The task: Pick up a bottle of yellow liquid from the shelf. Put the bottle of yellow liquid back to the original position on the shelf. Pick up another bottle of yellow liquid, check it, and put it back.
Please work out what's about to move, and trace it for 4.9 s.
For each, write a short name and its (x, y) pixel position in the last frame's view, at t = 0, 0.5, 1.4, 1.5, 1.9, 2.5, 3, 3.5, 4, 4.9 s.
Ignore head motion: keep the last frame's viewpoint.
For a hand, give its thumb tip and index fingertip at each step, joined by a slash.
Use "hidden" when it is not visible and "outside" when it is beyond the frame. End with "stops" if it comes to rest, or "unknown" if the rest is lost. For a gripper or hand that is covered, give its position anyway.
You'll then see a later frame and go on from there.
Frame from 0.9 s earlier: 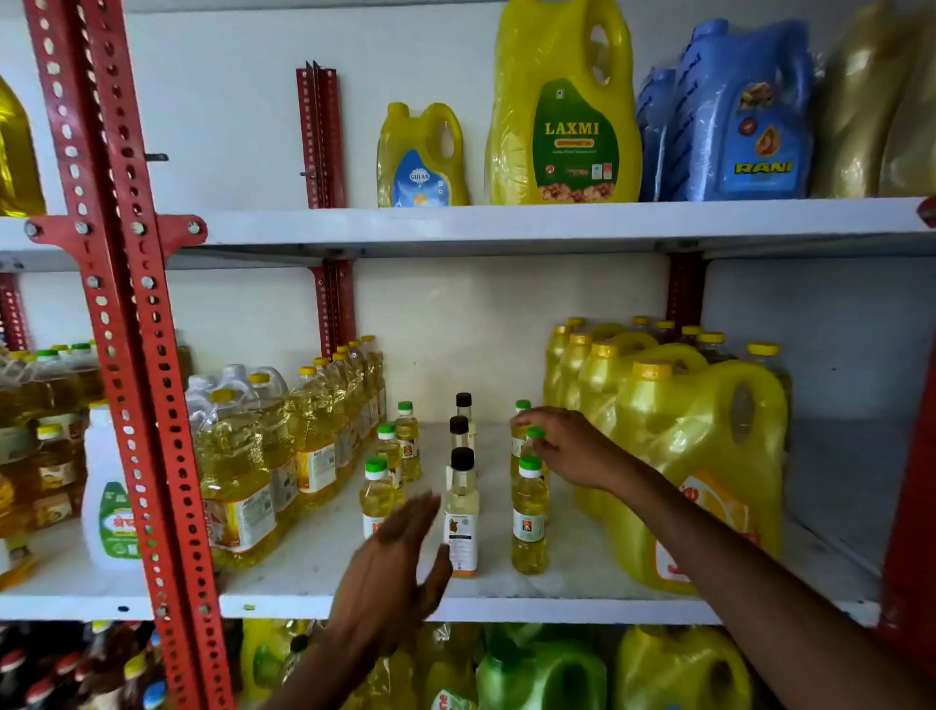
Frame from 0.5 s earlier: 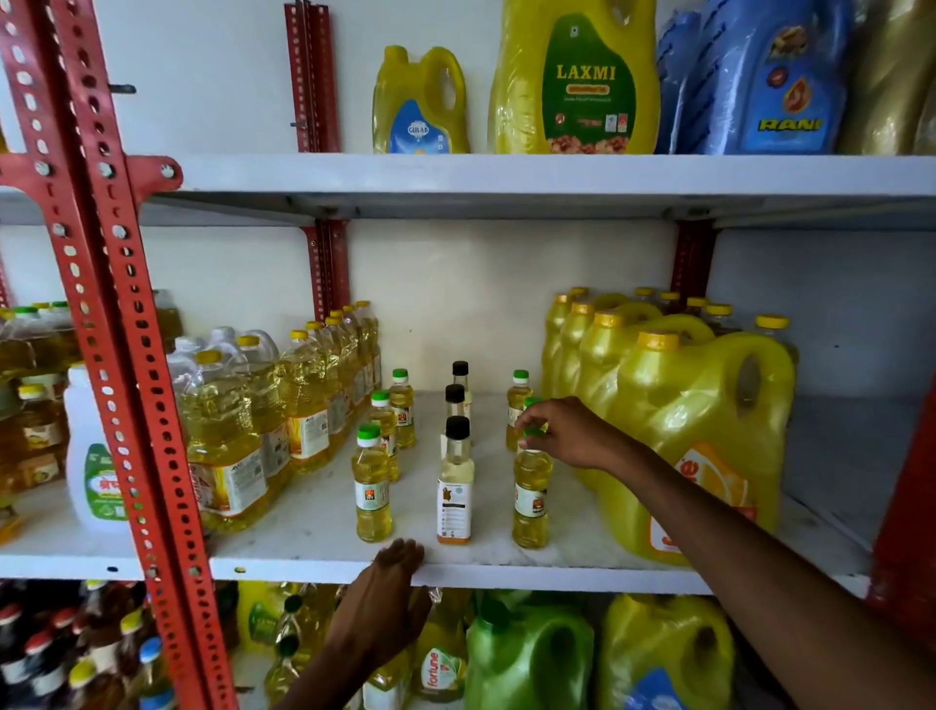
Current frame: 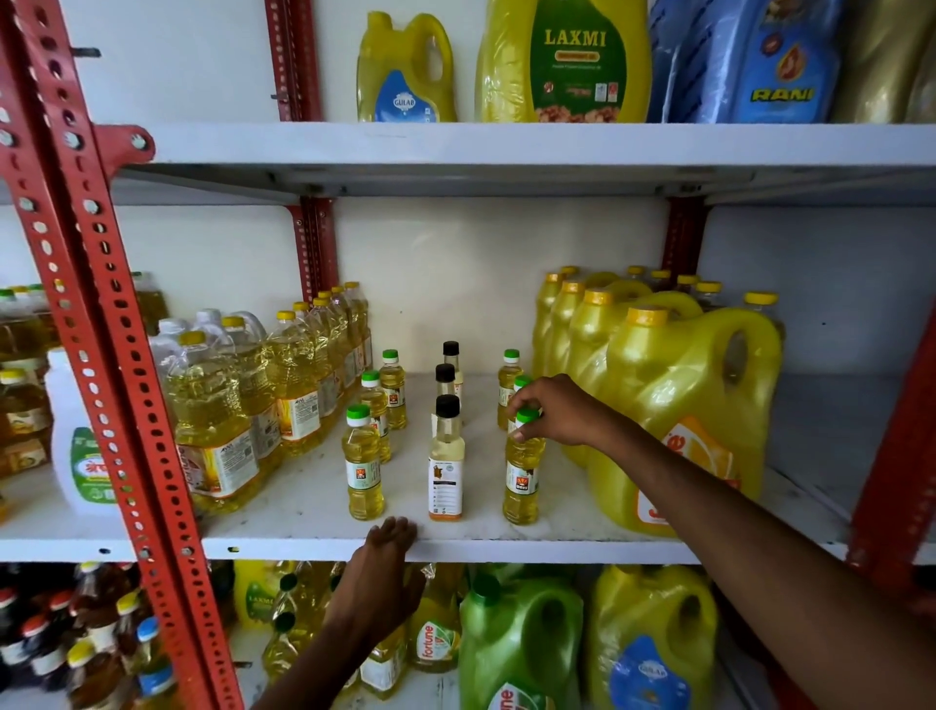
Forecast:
small green-capped oil bottle: (522, 468) (535, 480) stops
black-capped oil bottle with white label: (446, 460) (446, 460) (446, 460) (446, 460) (443, 462) (441, 465) (442, 474) stops
left hand: (423, 564)/(416, 510) (422, 566)/(416, 512) (408, 575)/(401, 516) (398, 579)/(398, 520) (394, 570)/(399, 514) (389, 572)/(396, 517) (389, 574)/(395, 518) (388, 578)/(392, 519) (316, 569)/(308, 516) (325, 564)/(309, 510)
right hand: (515, 441)/(512, 415) (528, 448)/(521, 424) (490, 421)/(481, 377) (466, 417)/(446, 380) (438, 413)/(436, 401) (438, 435)/(431, 411) (435, 440)/(430, 415) (435, 440)/(430, 414) (369, 414)/(347, 393) (340, 432)/(340, 414)

